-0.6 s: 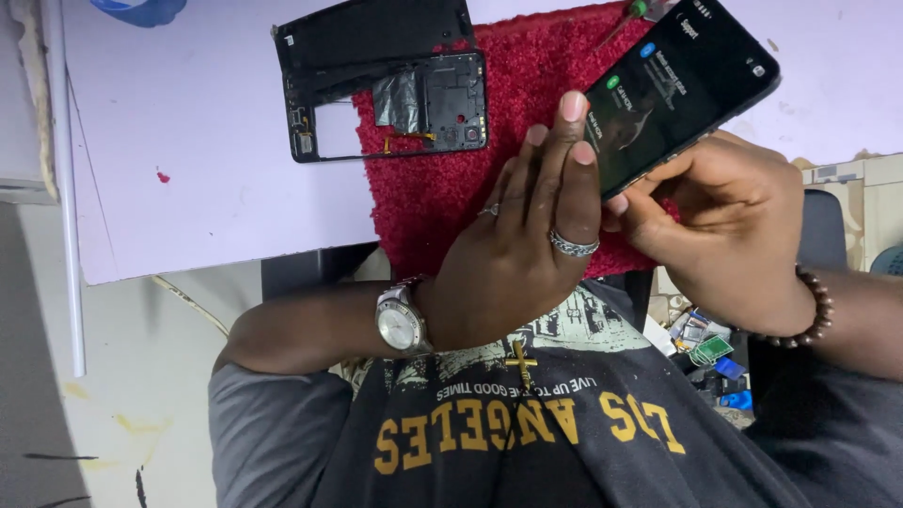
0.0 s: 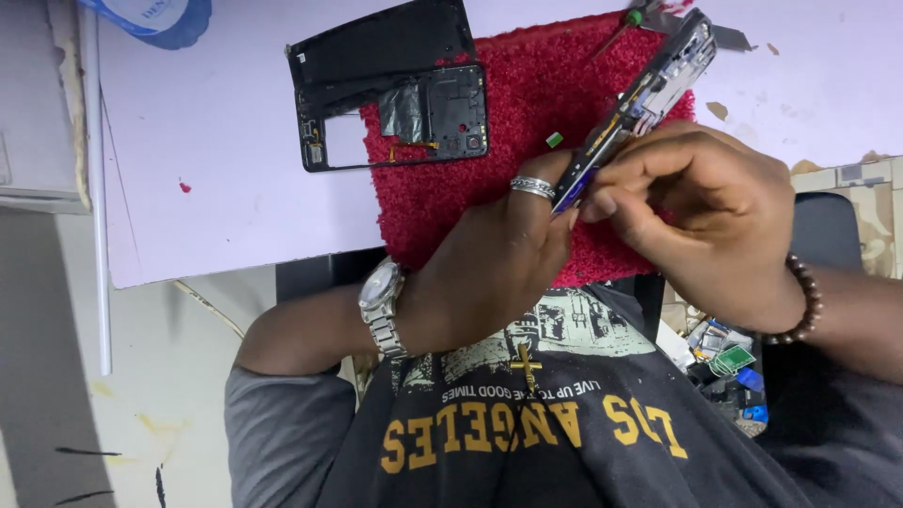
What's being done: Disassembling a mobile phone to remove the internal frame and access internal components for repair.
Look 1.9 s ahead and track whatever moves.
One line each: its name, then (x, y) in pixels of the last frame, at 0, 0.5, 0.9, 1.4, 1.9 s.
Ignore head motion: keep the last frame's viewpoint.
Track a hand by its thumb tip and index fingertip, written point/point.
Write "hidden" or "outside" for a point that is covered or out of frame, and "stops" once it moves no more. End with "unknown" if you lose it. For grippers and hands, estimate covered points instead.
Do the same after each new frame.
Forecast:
smartphone with exposed battery and circuit board: (625, 123) (615, 129) (625, 153) (537, 167) (534, 161)
left hand: (571, 221)/(576, 165) (577, 229)/(564, 210) (582, 235)/(581, 198) (513, 185)/(503, 143) (498, 187)/(480, 137)
right hand: (595, 194)/(613, 175) (584, 166)/(611, 178) (633, 158)/(651, 164) (786, 63)/(809, 48) outside

